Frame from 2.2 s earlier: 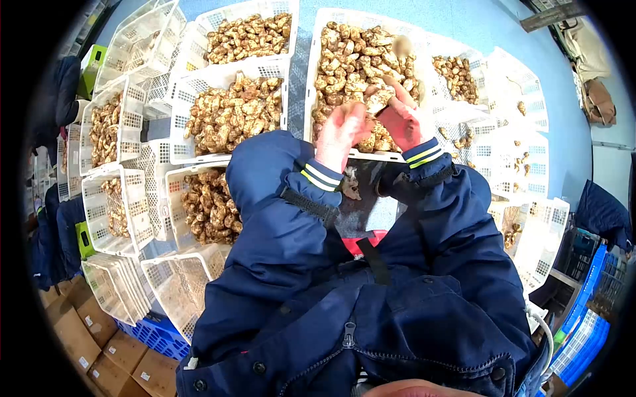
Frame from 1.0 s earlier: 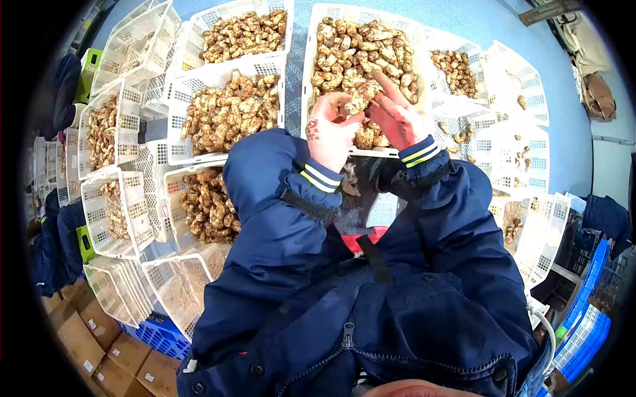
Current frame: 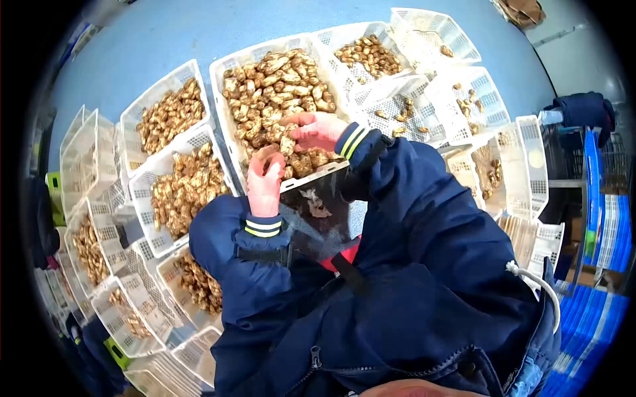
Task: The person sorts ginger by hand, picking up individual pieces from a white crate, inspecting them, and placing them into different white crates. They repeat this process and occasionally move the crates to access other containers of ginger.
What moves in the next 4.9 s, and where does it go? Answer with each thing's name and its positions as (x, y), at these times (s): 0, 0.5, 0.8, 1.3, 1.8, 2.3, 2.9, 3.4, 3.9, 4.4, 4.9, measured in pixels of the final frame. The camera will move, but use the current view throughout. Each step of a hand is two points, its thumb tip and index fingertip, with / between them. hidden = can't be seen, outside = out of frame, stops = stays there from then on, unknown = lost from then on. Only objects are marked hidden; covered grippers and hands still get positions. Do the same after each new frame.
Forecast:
white plastic crate of ginger: (167, 115) (167, 115) (167, 115) (167, 115) (167, 115) (165, 125) (161, 121) (154, 130) (168, 126) (166, 119) (165, 139)
left hand: (278, 158)/(272, 144) (282, 158)/(279, 147) (239, 161)/(239, 144) (172, 233)/(174, 227) (203, 233)/(190, 228) stops
right hand: (293, 130)/(282, 121) (413, 47)/(403, 48) (375, 40)/(364, 40) (270, 63)/(266, 68) (171, 93)/(177, 96) (196, 118)/(200, 116) (186, 103)/(189, 102) (151, 104)/(150, 100) (179, 145)/(182, 133) (157, 110)/(159, 103) (148, 181)/(152, 177)

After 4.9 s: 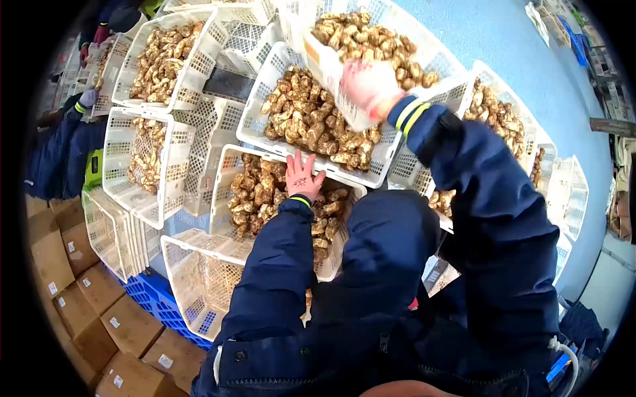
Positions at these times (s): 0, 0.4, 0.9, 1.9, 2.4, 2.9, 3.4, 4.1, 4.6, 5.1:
white plastic crate of ginger: (376, 55) (347, 78) (340, 92) (339, 89) (342, 84) (344, 90) (350, 90) stops
round-capped ginger piece: hidden hidden hidden hidden hidden (311, 89) (386, 112) (315, 149) (295, 167) (300, 164)
left hand: (323, 170)/(313, 152) (316, 118)/(314, 123) (339, 153)/(338, 159) (338, 154)/(338, 158) (339, 155)/(339, 157) (337, 148)/(339, 151) (334, 149)/(336, 148) (335, 156)/(338, 141) (306, 167)/(311, 156) (300, 162)/(314, 158)
right hand: (352, 83)/(356, 82) (371, 164)/(371, 156) (302, 93)/(294, 83) (298, 114)/(294, 113) (301, 118)/(302, 118) (329, 69)/(320, 73) (394, 117)/(376, 88) (365, 133)/(348, 110) (301, 92)/(296, 84) (311, 105)/(301, 95)

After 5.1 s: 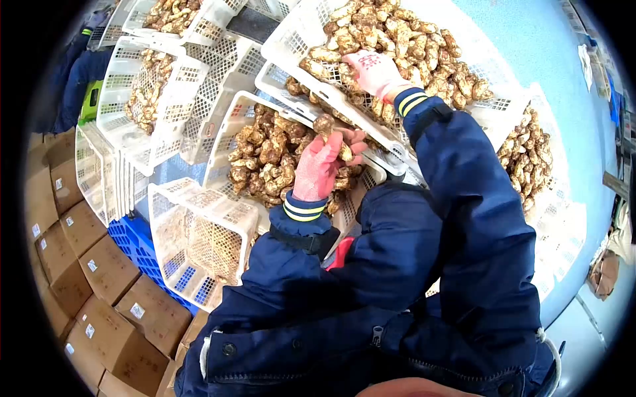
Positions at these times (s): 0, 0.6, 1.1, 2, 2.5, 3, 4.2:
white plastic crate of ginger: (393, 62) (393, 62) (393, 62) (393, 62) (393, 62) (393, 62) (413, 71)
round-capped ginger piece: (332, 135) (353, 147) (367, 197) hidden hidden hidden hidden
long slender ginger piece: (347, 74) (486, 114) (506, 159) (499, 223) (562, 290) (549, 324) hidden
left hand: (335, 133)/(349, 132) (355, 145)/(370, 129) (368, 202)/(389, 181) (450, 218)/(494, 211) (534, 328)/(539, 311) (525, 299)/(523, 295) (367, 122)/(378, 129)
right hand: (354, 68)/(345, 55) (506, 133)/(485, 81) (512, 175)/(509, 135) (499, 258)/(516, 206) (562, 297)/(557, 302) (538, 335)/(546, 323) (547, 207)/(546, 184)

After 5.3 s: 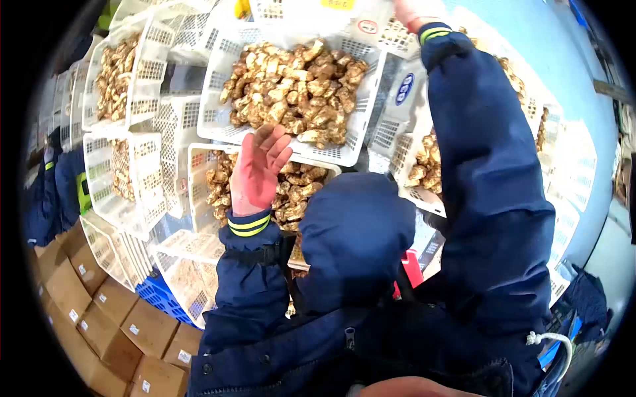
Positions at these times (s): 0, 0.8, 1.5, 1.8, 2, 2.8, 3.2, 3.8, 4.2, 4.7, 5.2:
white plastic crate of ginger: (333, 15) (334, 0) outside stops
stubby white-tipped ginger piece: hidden hidden hidden hidden (481, 138) (501, 236) (499, 224) (535, 211) hidden hidden hidden
pale ginger piece: hidden hidden hidden hidden hidden hidden hidden hidden hidden (513, 148) (545, 203)
left hand: (247, 135)/(272, 126) (246, 146)/(271, 133) (460, 297)/(512, 251) (499, 248)/(503, 240) (483, 226)/(481, 215) (486, 242)/(493, 209) (483, 223)/(483, 198) (470, 208)/(468, 201) (474, 209)/(469, 203) (484, 222)/(480, 212) (483, 224)/(479, 212)
right hand: (394, 6)/outside (367, 7)/(370, 5) (537, 164)/(531, 156) (503, 145)/(508, 134) (480, 137)/(488, 131) (503, 251)/(529, 228) (498, 245)/(522, 218) (548, 214)/(544, 193) (585, 198)/(583, 190) (510, 162)/(516, 146) (557, 225)/(550, 177)

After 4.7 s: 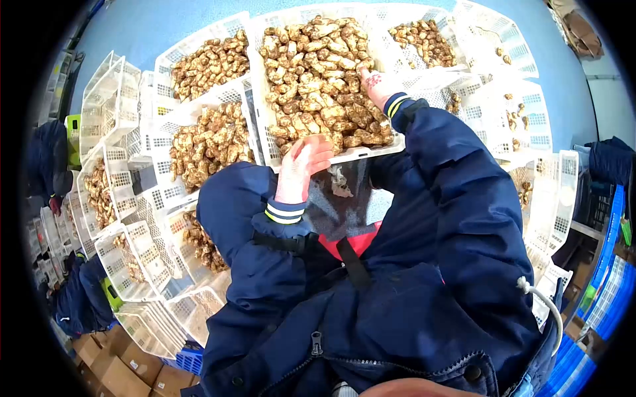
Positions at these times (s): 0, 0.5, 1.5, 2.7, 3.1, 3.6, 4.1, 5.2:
pale ginger piece: (365, 69) (347, 75) hidden hidden hidden hidden hidden hidden
right hand: (371, 82)/(368, 66) (372, 76)/(343, 55) (302, 78)/(300, 63) (315, 102)/(312, 85) (319, 85)/(311, 74) (325, 102)/(308, 74) (405, 41)/(395, 39) (315, 109)/(314, 104)

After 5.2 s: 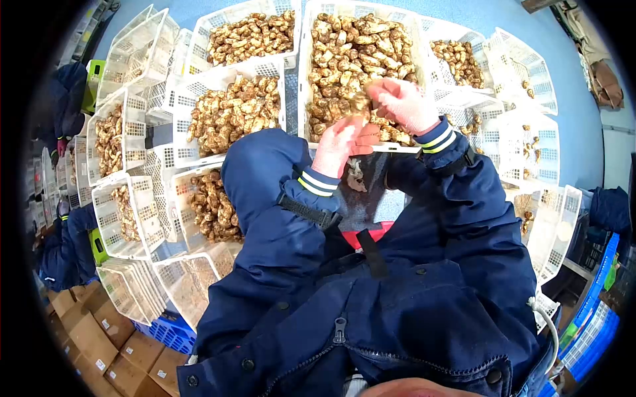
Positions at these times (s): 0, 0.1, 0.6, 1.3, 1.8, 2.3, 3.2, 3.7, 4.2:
small tan ginger piece: (362, 105) (376, 91) (357, 104) (362, 103) hidden hidden hidden hidden hidden
white-stemmed ginger piece: hidden hidden hidden hidden hidden (402, 95) (385, 90) (367, 102) (369, 102)
right hand: (372, 91)/(367, 88) (380, 82)/(373, 79) (365, 106)/(354, 76) (378, 104)/(361, 78) (354, 15)/(343, 14) (403, 100)/(400, 92) (392, 83)/(385, 71) (382, 90)/(364, 75) (379, 104)/(365, 75)

